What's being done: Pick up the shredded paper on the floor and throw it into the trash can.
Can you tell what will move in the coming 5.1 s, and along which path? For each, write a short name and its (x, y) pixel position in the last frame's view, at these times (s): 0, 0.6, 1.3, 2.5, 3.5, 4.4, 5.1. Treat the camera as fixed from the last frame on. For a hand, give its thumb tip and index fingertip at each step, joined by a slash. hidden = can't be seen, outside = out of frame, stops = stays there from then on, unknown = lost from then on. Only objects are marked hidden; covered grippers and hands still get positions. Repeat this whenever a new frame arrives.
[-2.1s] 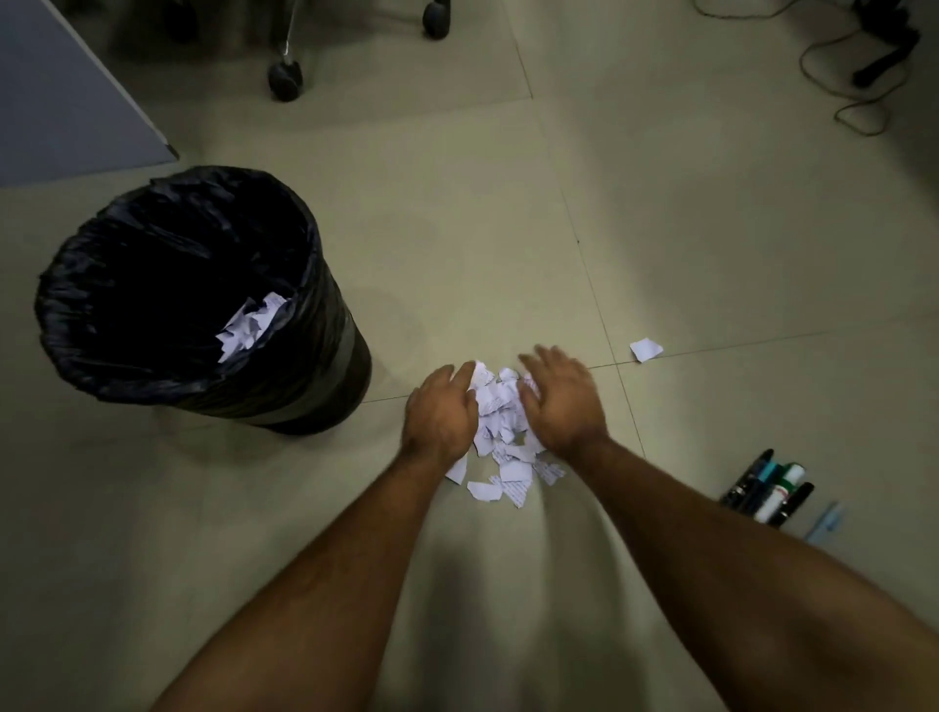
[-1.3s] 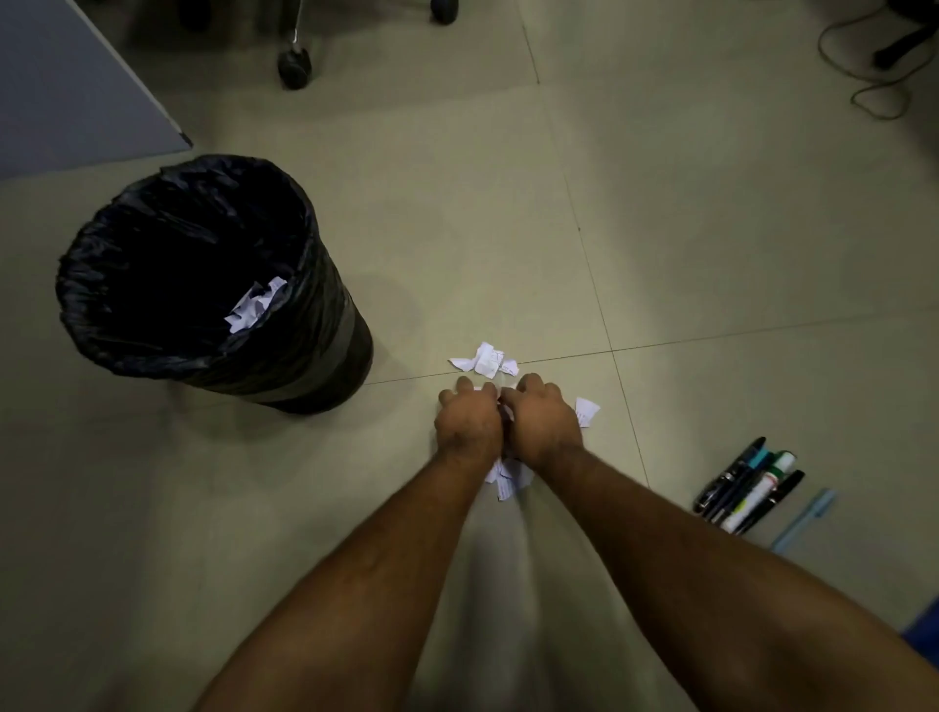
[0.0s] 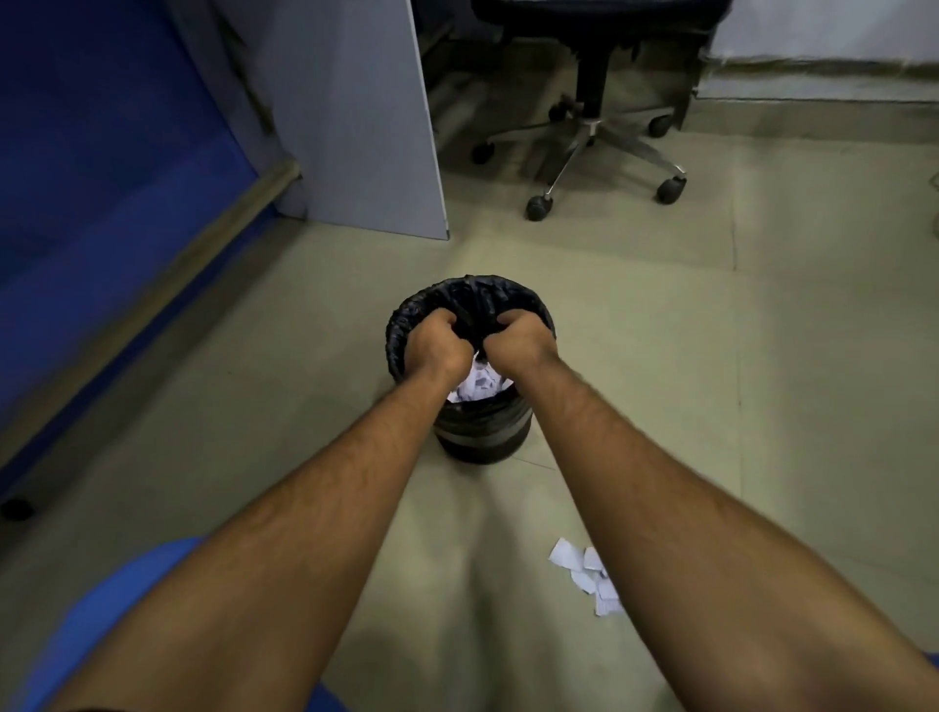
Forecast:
white paper scraps: (590, 575) (590, 575) (614, 559) (586, 426) (481, 371) stops
white paper scraps: (675, 504) (675, 504) (675, 504) (675, 504) (675, 504) (639, 560) (632, 577)
left hand: (459, 337)/(457, 322) (598, 503)/(583, 474) (591, 563)/(598, 526) (573, 431)/(576, 425) (600, 416)/(609, 410) (627, 614)/(635, 532) (597, 550)/(591, 540)
right hand: (495, 340)/(500, 323) (620, 508)/(629, 500) (617, 595)/(647, 553) (591, 429)/(588, 428) (627, 418)/(619, 402) (642, 603)/(651, 530) (664, 604)/(653, 596)

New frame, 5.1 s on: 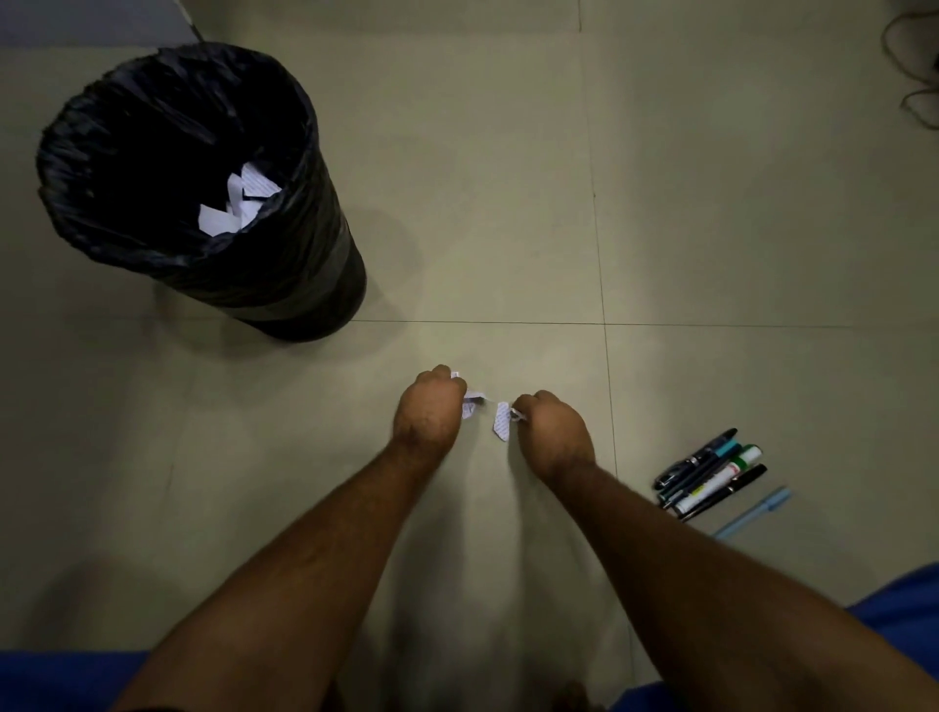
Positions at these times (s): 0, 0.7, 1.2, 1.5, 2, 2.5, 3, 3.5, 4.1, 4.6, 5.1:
white paper scraps: (487, 410) (477, 410) (483, 403) (461, 386) (342, 230) (253, 205) outside stops
trash can with black liner: (202, 191) (202, 191) (202, 191) (202, 191) (202, 191) (202, 191) (227, 198) (67, 239) outside outside outside
left hand: (457, 393)/(453, 384) (465, 433)/(465, 391) (473, 388)/(458, 407) (448, 395)/(448, 408) (311, 213)/(316, 275) (148, 186)/(140, 150) (158, 237)/(76, 233) outside outside outside unknown
right hand: (531, 424)/(522, 419) (497, 420)/(498, 418) (498, 401)/(501, 413) (475, 389)/(474, 403) (334, 233)/(329, 236) (217, 190)/(223, 186) (248, 217)/(316, 164) (32, 244)/(86, 205) outside outside unknown

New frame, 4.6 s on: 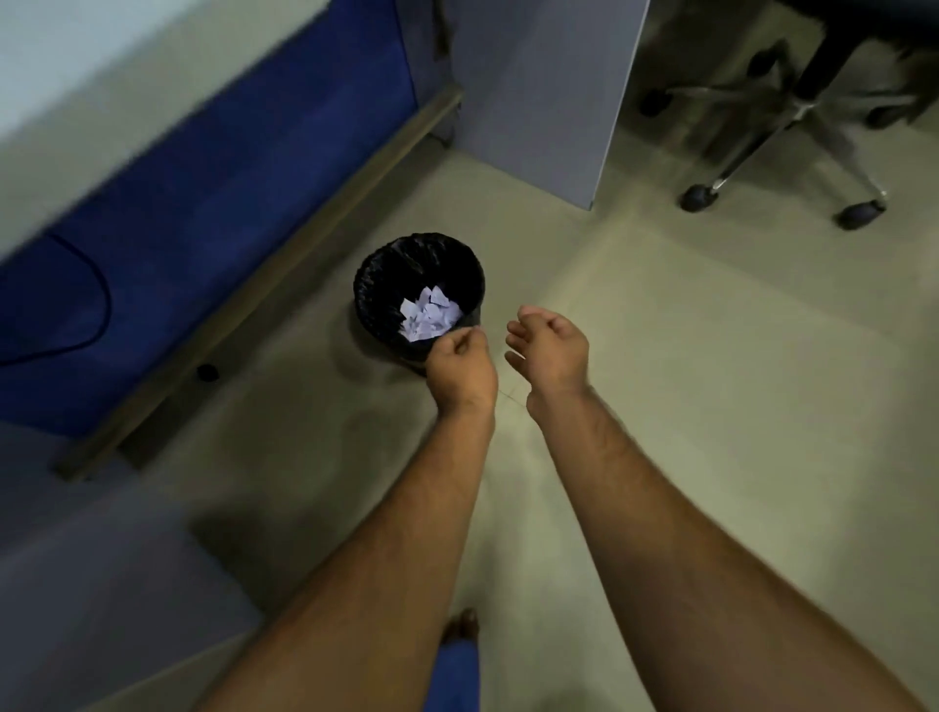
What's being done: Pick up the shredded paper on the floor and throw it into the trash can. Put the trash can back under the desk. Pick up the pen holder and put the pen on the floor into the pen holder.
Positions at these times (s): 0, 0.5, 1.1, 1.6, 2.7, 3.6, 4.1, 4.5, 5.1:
left hand: (481, 332)/(487, 339) outside outside outside outside outside outside outside outside
right hand: (521, 318)/(519, 316) outside outside outside unknown

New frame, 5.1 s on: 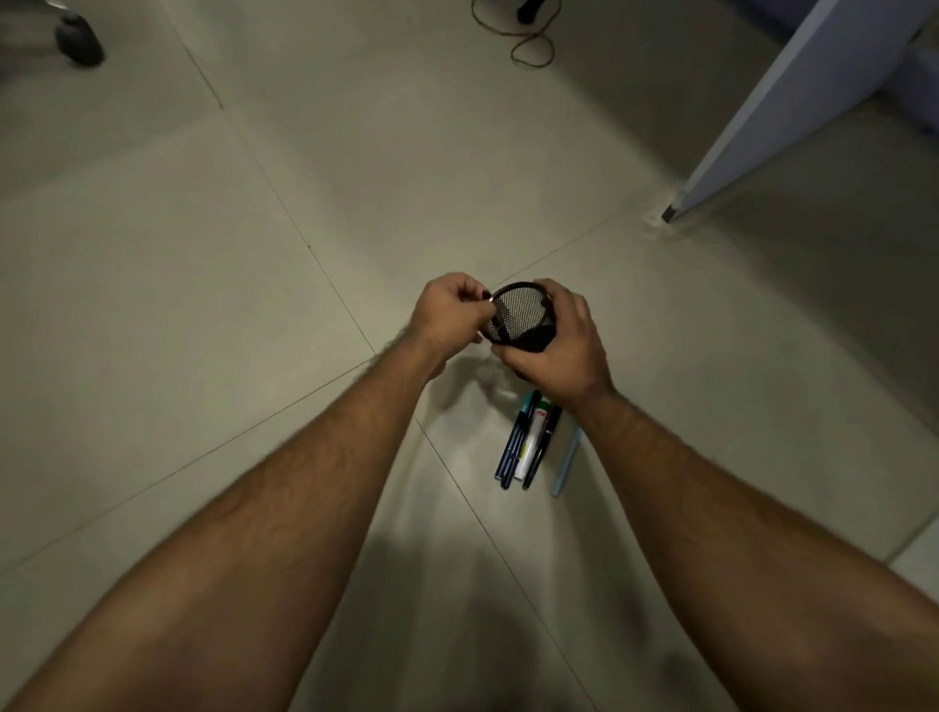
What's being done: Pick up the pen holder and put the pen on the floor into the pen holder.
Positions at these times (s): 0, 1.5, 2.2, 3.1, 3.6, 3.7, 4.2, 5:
black mesh pen holder: (521, 321) (610, 376) (600, 382) (591, 368) (580, 367) (574, 367) (577, 357) (599, 356)
black pen with silver trim: (494, 304) (618, 351) stops
white marker with green cap: (533, 437) (610, 344) (600, 359) stops
slim black pen: (518, 446) (518, 446) (526, 422) (589, 377) stops
dark pen with teal cap: (514, 435) (514, 435) (514, 435) (485, 414) (476, 407) (476, 409) (539, 328) (593, 364)
left hand: (485, 312)/(488, 302) (558, 314)/(556, 322) (500, 440)/(493, 429) (550, 366)/(569, 327) (465, 425)/(444, 413) (458, 430)/(444, 419) (522, 352)/(515, 341) (526, 340)/(527, 337)
right hand: (498, 349)/(536, 283) (580, 397)/(625, 342) (574, 391)/(618, 342) (565, 384)/(601, 334) (557, 382)/(601, 332) (552, 383)/(595, 331) (553, 379)/(594, 330) (572, 370)/(620, 326)

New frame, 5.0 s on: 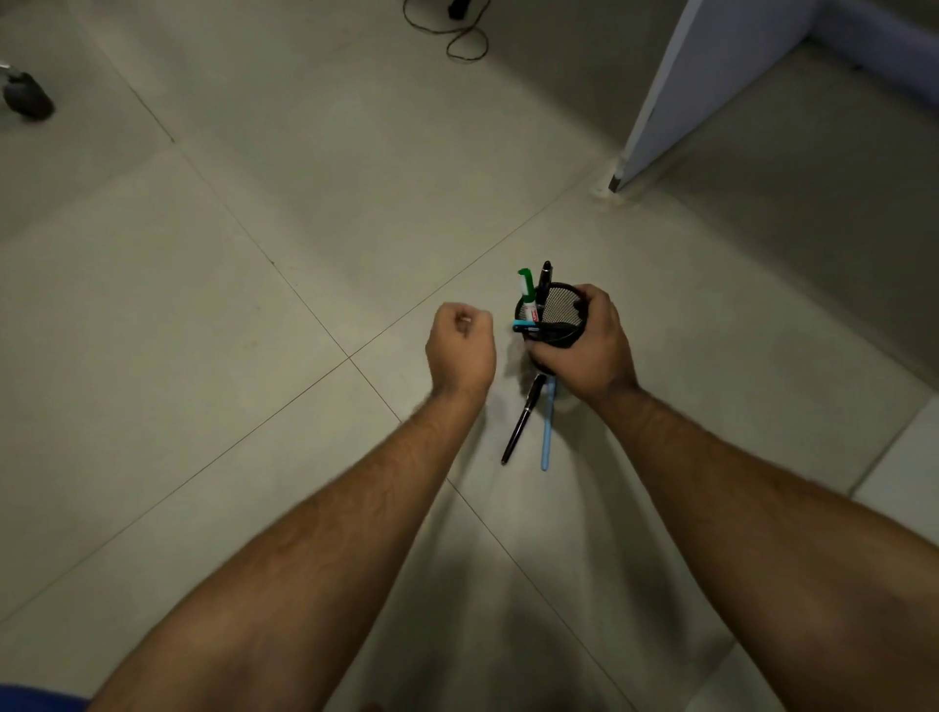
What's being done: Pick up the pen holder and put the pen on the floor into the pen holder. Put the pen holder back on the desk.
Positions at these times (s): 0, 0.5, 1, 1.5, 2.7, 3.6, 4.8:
black mesh pen holder: (552, 323) (570, 335) (563, 323) (582, 320) (536, 301) hidden hidden
glossy black pen: (522, 420) (526, 397) (496, 288) (547, 312) stops
light blue pen: (549, 426) (549, 426) (549, 426) (549, 426) (519, 309) hidden hidden
left hand: (481, 317)/(482, 315) (513, 409)/(505, 400) (503, 295)/(499, 294) (527, 337)/(520, 322) (538, 326)/(523, 290) unknown
right hand: (530, 340)/(571, 293) (549, 354)/(592, 306) (537, 340)/(586, 298) (553, 333)/(603, 293) (514, 317)/(547, 282) unknown

